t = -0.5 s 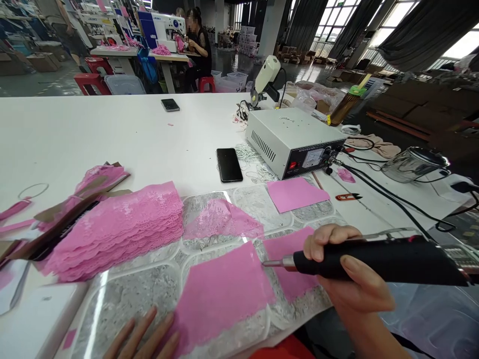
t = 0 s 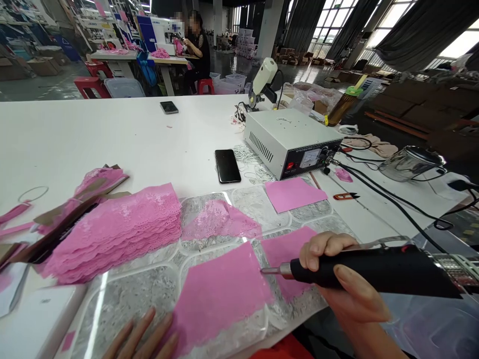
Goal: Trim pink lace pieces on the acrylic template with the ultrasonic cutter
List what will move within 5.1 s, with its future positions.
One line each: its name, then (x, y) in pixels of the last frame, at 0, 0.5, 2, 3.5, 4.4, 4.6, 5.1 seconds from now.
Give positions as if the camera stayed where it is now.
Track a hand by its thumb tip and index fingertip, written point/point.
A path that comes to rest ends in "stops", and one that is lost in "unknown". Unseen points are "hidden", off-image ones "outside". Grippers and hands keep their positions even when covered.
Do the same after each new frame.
black handheld ultrasonic cutter: (370, 270) (384, 239) (429, 214) (357, 225) (368, 237) (385, 247) (393, 256)
right hand: (340, 267)/(331, 256) (351, 236)/(346, 225) (390, 211)/(388, 204) (331, 222)/(327, 216) (350, 242)/(340, 231) (371, 252)/(354, 240) (371, 261)/(357, 252)

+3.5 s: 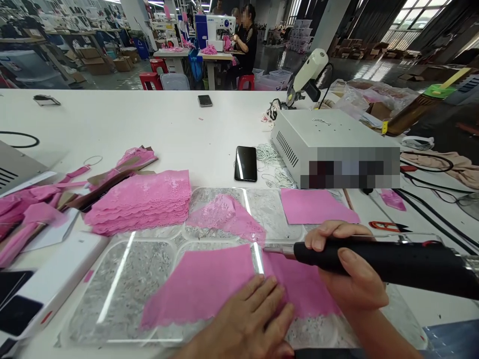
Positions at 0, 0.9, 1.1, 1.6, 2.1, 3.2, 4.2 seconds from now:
black handheld ultrasonic cutter: (382, 263) (394, 283) (418, 305) (427, 322) (446, 293) outside outside
left hand: (296, 350)/(294, 308) outside/(290, 329) outside/(289, 338) outside/(291, 339) (286, 343)/(285, 303) (278, 325)/(283, 294) (273, 318)/(276, 289)
right hand: (346, 250)/(343, 241) (364, 281)/(354, 263) (393, 304)/(372, 281) (389, 315)/(371, 297) (396, 271)/(393, 257) (457, 279)/(459, 266) outside

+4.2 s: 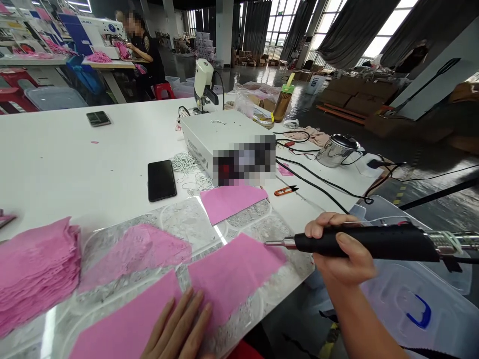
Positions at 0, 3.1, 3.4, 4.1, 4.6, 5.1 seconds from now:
black handheld ultrasonic cutter: (367, 242) outside (389, 291) (267, 303) stops
pink lace piece: (123, 325) (123, 325) (123, 325) (123, 325) outside (135, 354)
pink lace piece: (234, 272) (234, 272) (234, 274) (166, 327) (145, 343) (140, 343)
right hand: (337, 236)/(334, 226) (369, 225)/(372, 216) (358, 224)/(367, 216) unknown

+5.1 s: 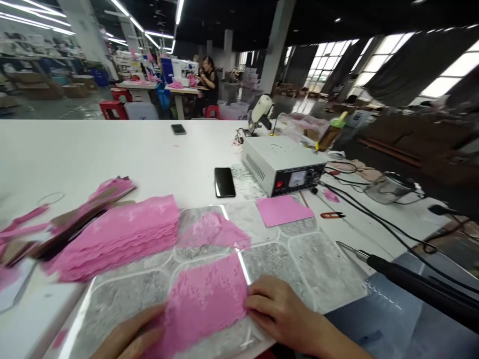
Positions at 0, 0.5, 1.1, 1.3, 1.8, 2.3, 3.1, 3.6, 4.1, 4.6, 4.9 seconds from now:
pink lace piece: (206, 302) (205, 302) (130, 191) (124, 220) hidden hidden hidden hidden hidden hidden hidden
pink lace piece: (207, 297) (207, 296) (144, 188) (135, 216) (131, 221) stops
sheer pink lace piece: (213, 230) (213, 230) (213, 230) (213, 230) (215, 233) (219, 235) (228, 301) (227, 298) (240, 287) (239, 265) (253, 263)
right hand: (251, 307)/(246, 313) (253, 297)/(254, 309) (176, 180)/(177, 186) (174, 213)/(172, 217) (236, 240)/(234, 236) (238, 228)/(243, 236) (257, 275)/(249, 275) (254, 266)/(250, 266) (272, 286)/(276, 298) (226, 226)/(226, 223) (276, 234)/(273, 237)

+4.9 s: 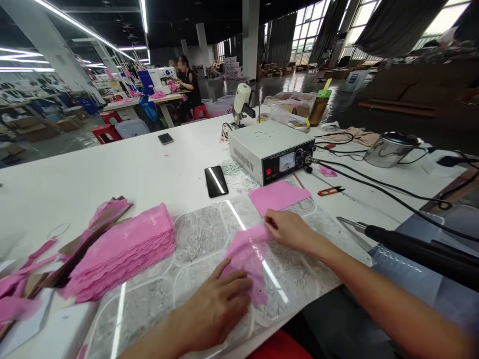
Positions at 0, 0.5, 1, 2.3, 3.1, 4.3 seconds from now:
sheer pink lace piece: (249, 257) (285, 240) (282, 238) (284, 252) stops
left hand: (247, 306)/(255, 306) (288, 262)/(289, 270) (303, 258)/(301, 268) (259, 289)/(267, 287) (254, 306)/(263, 295) (254, 309)/(263, 295)
right hand: (270, 224)/(268, 227) (314, 252)/(309, 258) (314, 257)/(310, 264) (293, 274)/(289, 282) (269, 283)/(273, 295) (268, 282)/(271, 294)

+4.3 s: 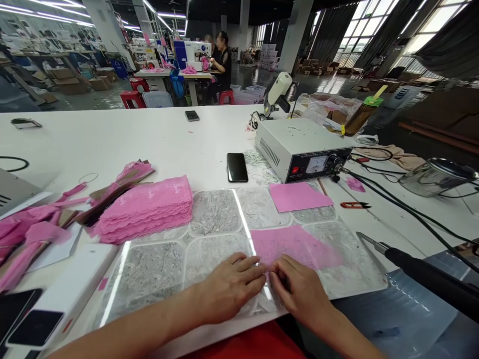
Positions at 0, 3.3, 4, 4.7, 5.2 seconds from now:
bundle of pink fabric with cardboard: (120, 184) (151, 296) (192, 279) (143, 284) (163, 279)
left hand: (259, 289)/(269, 279) (164, 276)/(176, 261) (208, 255)/(208, 260) (162, 247)/(165, 257) (175, 259)/(189, 250)
right hand: (275, 269)/(276, 281) (220, 287)/(212, 283) (213, 302)/(216, 311) unknown

